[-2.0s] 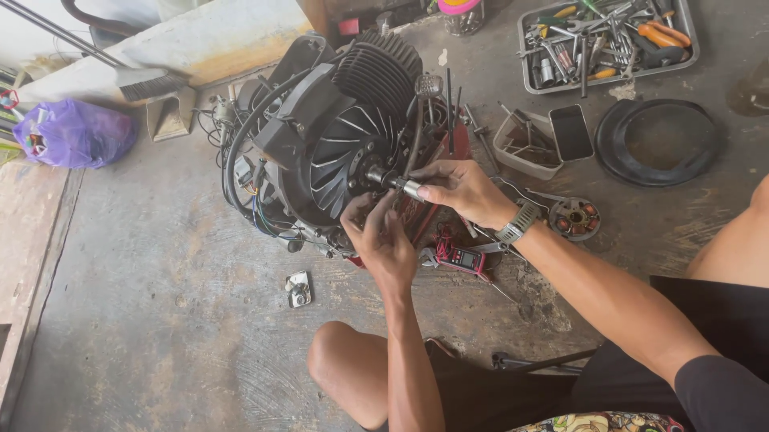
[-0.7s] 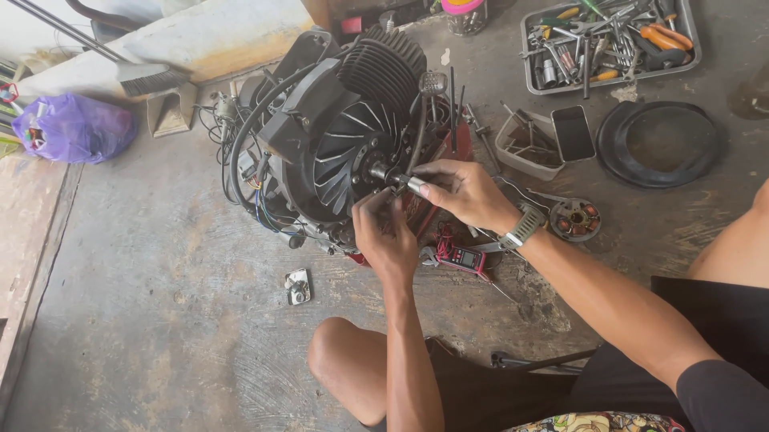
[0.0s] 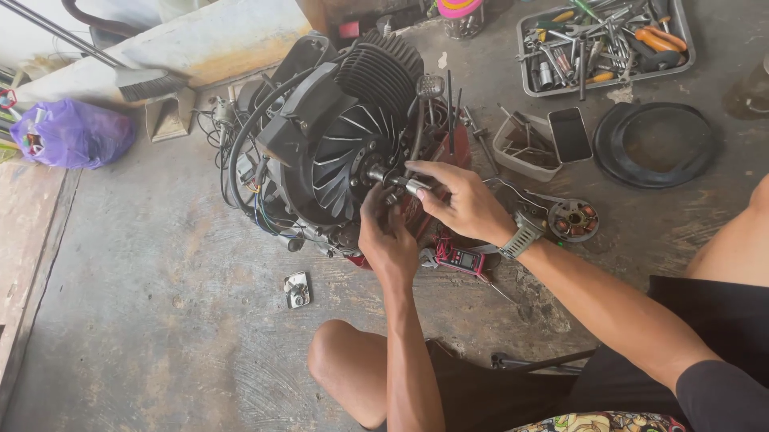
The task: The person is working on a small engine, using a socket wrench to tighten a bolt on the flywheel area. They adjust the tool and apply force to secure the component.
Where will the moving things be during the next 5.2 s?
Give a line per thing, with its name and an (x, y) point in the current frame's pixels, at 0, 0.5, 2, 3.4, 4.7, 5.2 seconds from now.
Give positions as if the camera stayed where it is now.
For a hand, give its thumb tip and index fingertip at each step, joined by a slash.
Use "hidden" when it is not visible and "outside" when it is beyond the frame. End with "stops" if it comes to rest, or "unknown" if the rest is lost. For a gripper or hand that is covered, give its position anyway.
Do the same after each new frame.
left hand: (397, 205)/(377, 185) (419, 201)/(373, 186) (397, 195)/(373, 189) (403, 195)/(368, 185) (415, 201)/(377, 188) (406, 192)/(379, 184)
right hand: (421, 190)/(407, 164) (420, 192)/(411, 176) stops

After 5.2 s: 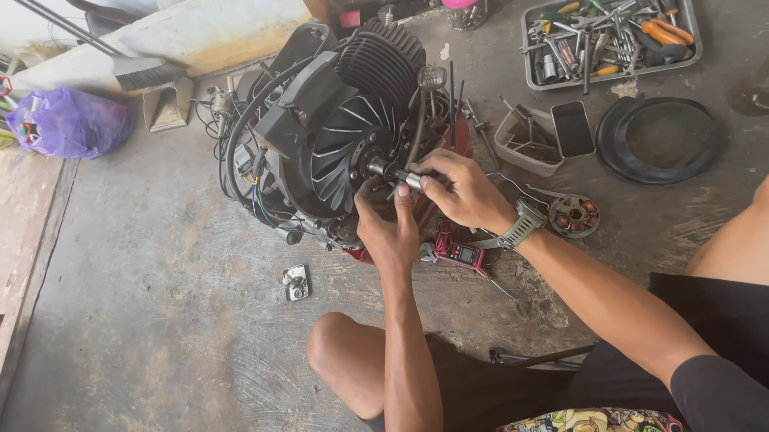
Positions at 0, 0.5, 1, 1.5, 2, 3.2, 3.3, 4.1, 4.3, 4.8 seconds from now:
left hand: (404, 188)/(376, 179) (398, 187)/(396, 194) (397, 181)/(395, 191) (404, 182)/(398, 194) (404, 187)/(395, 191) (378, 189)/(392, 193) (368, 193)/(386, 193) (372, 194)/(370, 169) (369, 195)/(371, 165) (368, 188)/(375, 171)
right hand: (420, 178)/(412, 175) (420, 179)/(412, 177) (432, 168)/(420, 177) (410, 168)/(408, 171) (420, 164)/(416, 173) (413, 183)/(427, 208) (411, 185)/(422, 193) (420, 190)/(430, 192) (414, 202)/(427, 177) (419, 194)/(428, 181)

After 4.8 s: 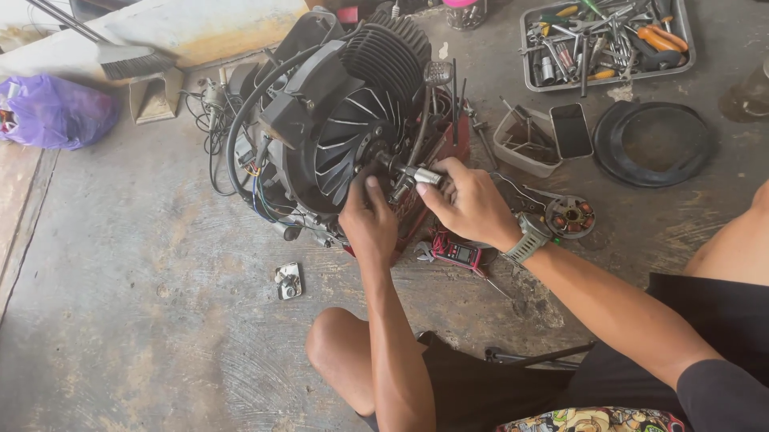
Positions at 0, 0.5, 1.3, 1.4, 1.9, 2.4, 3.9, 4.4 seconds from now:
long silver offset ring wrench: hidden hidden hidden hidden hidden (451, 223) (448, 217) (426, 237)
left hand: (371, 182)/(377, 165) (407, 183)/(415, 200) (370, 196)/(382, 227) (372, 207)/(411, 217) (452, 198)/(459, 202) (458, 214)/(453, 219) (450, 200)/(444, 201) (415, 218)/(397, 205)
right hand: (423, 190)/(431, 177) (425, 160)/(427, 188) (442, 139)/(464, 179) (462, 140)/(462, 176) (508, 157)/(506, 171) (517, 246)/(519, 243) (499, 249)/(493, 226) (469, 252)/(465, 236)

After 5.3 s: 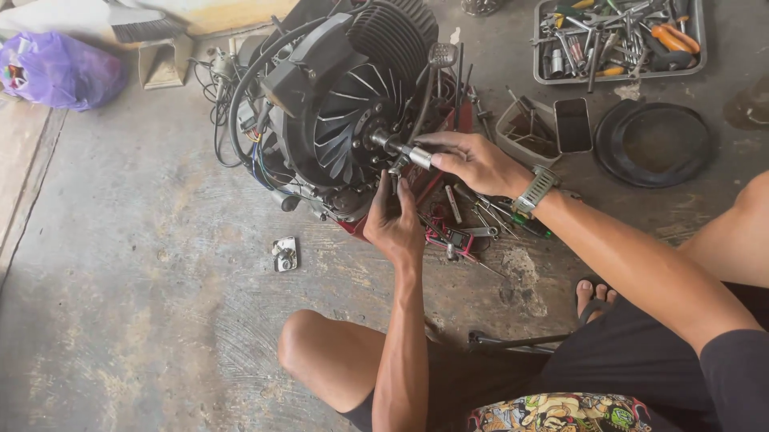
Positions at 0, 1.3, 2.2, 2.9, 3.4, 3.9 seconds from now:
long silver offset ring wrench: (421, 218) (430, 222) (431, 211) (430, 213) (427, 211) (409, 206)
left hand: (403, 181)/(385, 169) (404, 171)/(396, 162) (442, 195)/(424, 190) (437, 205)/(400, 177) (445, 207)/(419, 189) (428, 204)/(412, 193)
right hand: (433, 158)/(413, 141) (432, 158)/(413, 141) (421, 168)/(413, 140) (417, 167)/(415, 145) (416, 168)/(418, 150) (416, 167)/(423, 153)

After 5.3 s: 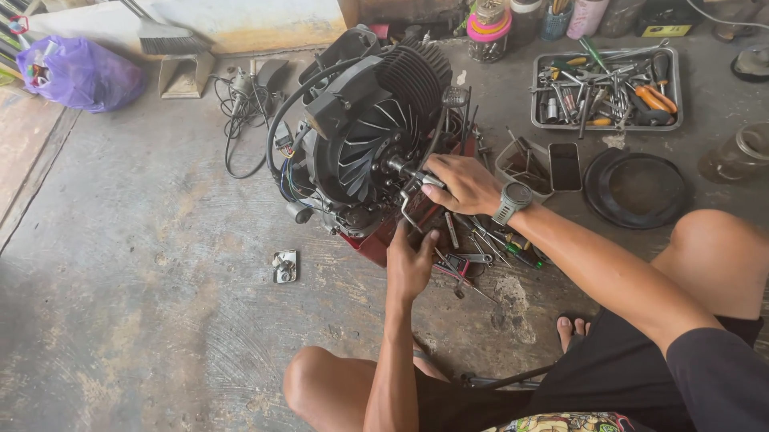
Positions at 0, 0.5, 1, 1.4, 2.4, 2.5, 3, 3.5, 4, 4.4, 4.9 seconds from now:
long silver offset ring wrench: (428, 242) (439, 245) (446, 237) (443, 236) (404, 218) (402, 217) (394, 221) (439, 243) (452, 238) stops
left hand: (435, 229)/(422, 220) (438, 227)/(426, 217) (468, 231)/(428, 210) (458, 232)/(431, 219) (418, 209)/(407, 212) (416, 212)/(405, 211) (412, 218)/(402, 220) (436, 227)/(431, 231) (463, 218)/(431, 216) (466, 228)/(422, 205) (468, 235)/(437, 214)
right hand: (423, 187)/(424, 176) (423, 191)/(431, 173) (425, 179)/(428, 180) (425, 170)/(428, 179) (423, 167)/(426, 178) (425, 169)/(429, 179) (426, 170)/(427, 180) (426, 171)/(429, 180) (428, 172)/(429, 181) (423, 180)/(418, 167) (399, 208)/(417, 170)

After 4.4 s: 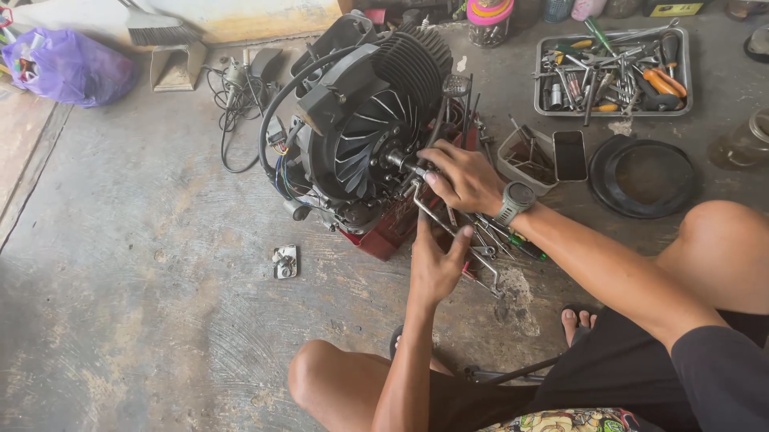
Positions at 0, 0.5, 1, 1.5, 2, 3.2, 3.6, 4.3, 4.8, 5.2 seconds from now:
long silver offset ring wrench: (454, 234) (458, 236) (456, 234) (457, 235) (456, 235) (418, 224) (413, 222) (409, 227) (430, 238) (436, 240)
left hand: (473, 227)/(426, 202) (475, 233)/(442, 211) (474, 227)/(435, 196) (472, 233)/(441, 210) (476, 236)/(451, 229) (437, 212)/(420, 210) (427, 209)/(414, 206) (422, 222)/(413, 221) (444, 231)/(433, 232) (447, 233)/(439, 237)
right hand: (428, 176)/(421, 162) (403, 206)/(421, 165) (435, 182)/(415, 161) (431, 196)/(422, 167) (426, 191)/(419, 171) (425, 182)/(418, 169) (425, 181)/(419, 168) (425, 191)/(421, 166) (432, 189)/(422, 168) (432, 189)/(424, 169)

